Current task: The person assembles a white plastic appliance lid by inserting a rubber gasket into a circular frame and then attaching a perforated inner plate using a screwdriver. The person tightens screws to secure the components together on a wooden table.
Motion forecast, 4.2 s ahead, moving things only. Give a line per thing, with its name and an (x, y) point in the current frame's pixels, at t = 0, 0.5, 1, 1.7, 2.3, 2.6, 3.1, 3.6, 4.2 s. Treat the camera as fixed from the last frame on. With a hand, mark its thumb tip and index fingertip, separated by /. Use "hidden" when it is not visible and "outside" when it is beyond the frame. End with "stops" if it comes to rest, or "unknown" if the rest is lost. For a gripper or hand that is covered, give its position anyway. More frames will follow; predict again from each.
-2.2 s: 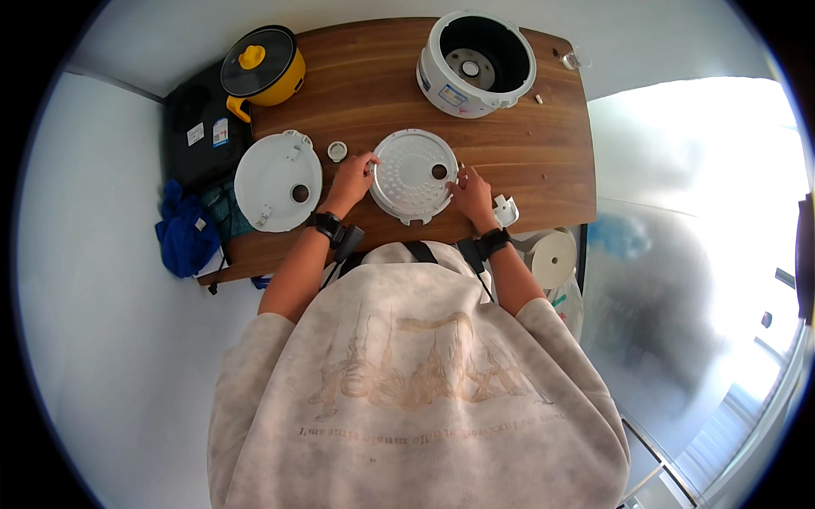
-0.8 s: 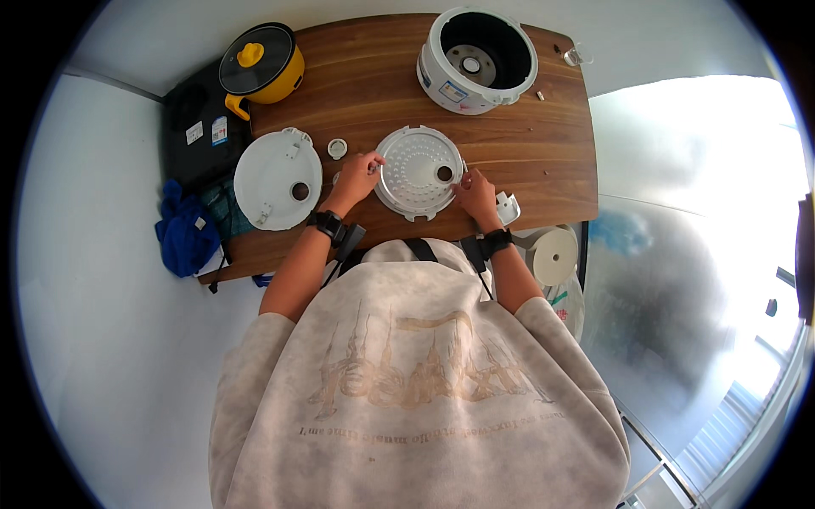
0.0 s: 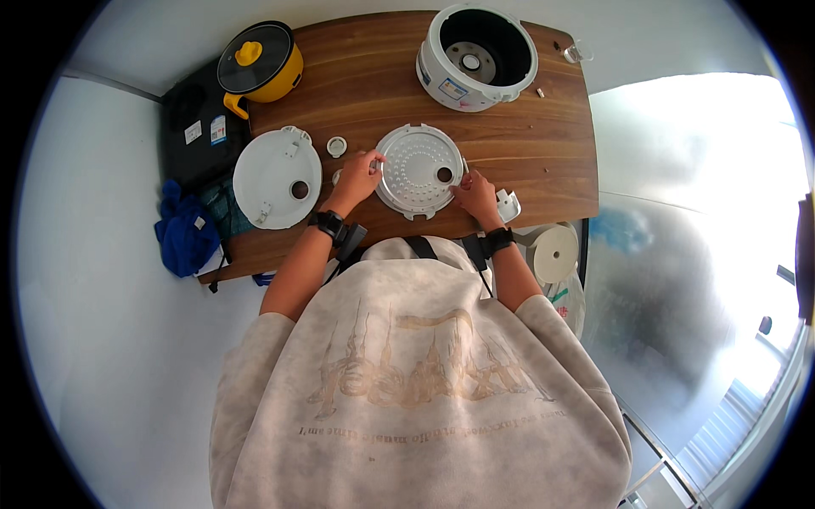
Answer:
left hand: (379, 171)/(383, 161) (376, 171)/(381, 159) (376, 171)/(382, 160) (381, 180)/(383, 163) (381, 184)/(383, 167) (381, 184)/(386, 164) (397, 205)/(404, 197) (396, 213)/(403, 205) (395, 210)/(401, 206)
right hand: (450, 189)/(463, 188) (449, 189)/(460, 190) (449, 190)/(460, 192) (450, 190)/(461, 190) (447, 193)/(462, 188) (447, 192)/(464, 174) (430, 208)/(430, 203) (429, 216)/(426, 208) (427, 218)/(425, 214)

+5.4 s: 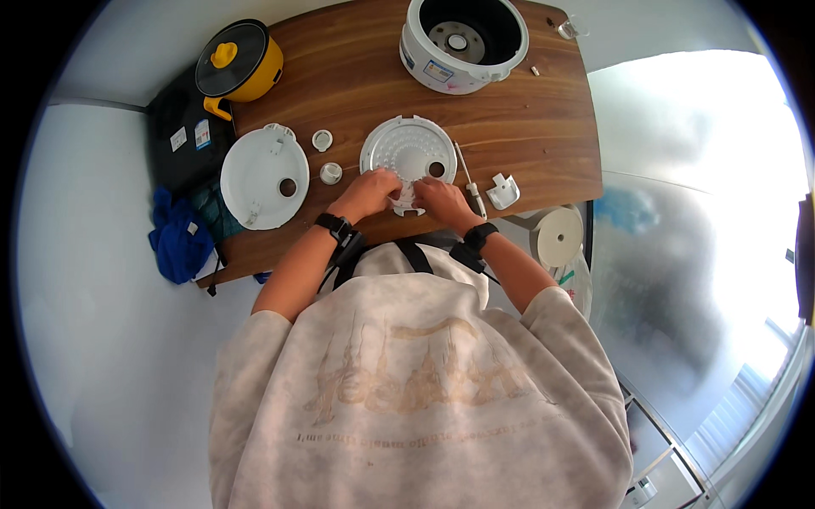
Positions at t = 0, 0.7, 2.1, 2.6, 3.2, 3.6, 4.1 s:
left hand: (390, 202)/(394, 195) (361, 157)/(362, 152) (367, 165)/(363, 162) (367, 170)/(363, 166) (365, 172)/(361, 170) (366, 170)/(361, 166) (366, 168)/(361, 160)
right hand: (418, 203)/(421, 196) (448, 162)/(456, 151) (450, 150)/(455, 139) (450, 148)/(452, 133) (451, 153)/(448, 139) stops

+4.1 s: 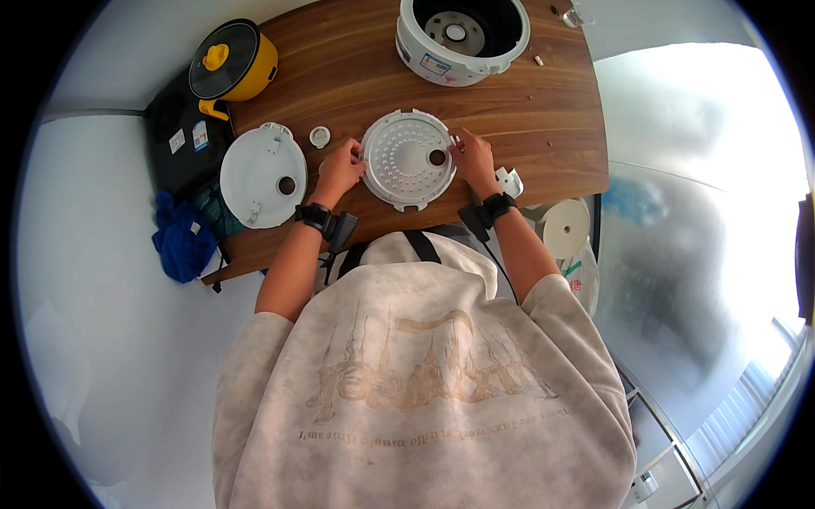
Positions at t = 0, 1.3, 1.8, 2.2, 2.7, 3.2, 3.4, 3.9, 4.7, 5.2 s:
left hand: (366, 163)/(361, 155) (368, 166)/(371, 140) (368, 161)/(379, 131) (367, 160)/(378, 131) (359, 165)/(369, 133) (367, 169)/(370, 135) (369, 168)/(371, 135) (362, 176)/(357, 158) (308, 227)/(300, 222) (308, 222)/(304, 220)
right hand: (452, 148)/(451, 134) (450, 150)/(457, 142) (450, 148)/(458, 143) (449, 147)/(458, 145) (444, 145)/(452, 141) (516, 133)/(517, 130) (551, 142)/(553, 137) (545, 146)/(553, 139) (533, 138)/(535, 135) (534, 143)/(536, 140)

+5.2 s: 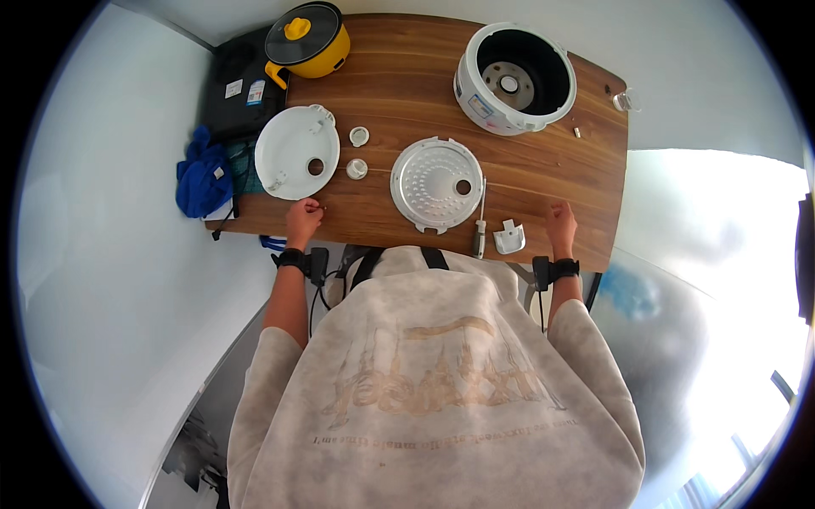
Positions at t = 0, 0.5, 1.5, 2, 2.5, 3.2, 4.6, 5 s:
small dark screw: hidden hidden hidden (395, 209) (414, 190) hidden hidden hidden
left hand: (321, 209)/(318, 206) (326, 206)/(324, 203) (372, 185)/(377, 185) (398, 218)/(395, 207) (417, 195)/(414, 202) (409, 167)/(408, 166) (408, 178)/(407, 159) (409, 178)/(407, 159)
right hand: (549, 208)/(552, 205) (545, 209)/(549, 206) (541, 200)/(544, 196) (496, 180)/(496, 167) (425, 200)/(420, 188) (432, 155)/(432, 151) stops

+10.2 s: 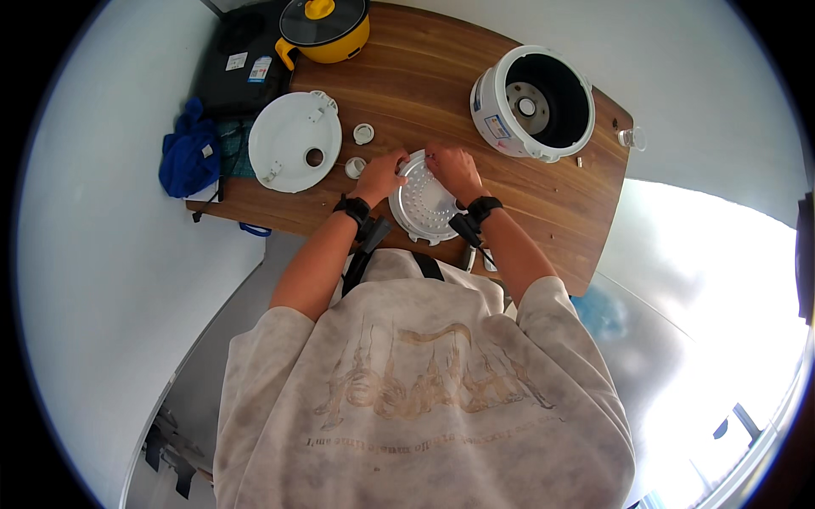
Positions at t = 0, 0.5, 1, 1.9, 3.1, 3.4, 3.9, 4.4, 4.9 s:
screwdriver with gray and white handle: (472, 241) (472, 241) (472, 241) (472, 241) (483, 229) (507, 226) (493, 213) (500, 210) (502, 198)
left hand: (406, 182)/(405, 162) (406, 181)/(405, 161) (407, 182)/(405, 161) (423, 160)/(424, 149) (423, 155)/(423, 151) (426, 154)/(424, 151) (426, 166)/(424, 160) (435, 170)/(434, 164) (435, 165)/(434, 158)
right hand: (429, 161)/(429, 153) (433, 158)/(431, 155) (434, 158)/(431, 153) (453, 162)/(448, 149) (475, 253)/(482, 258) (509, 252)/(521, 250) (509, 233)/(501, 213) (512, 232)/(507, 213) (515, 218)/(515, 199)

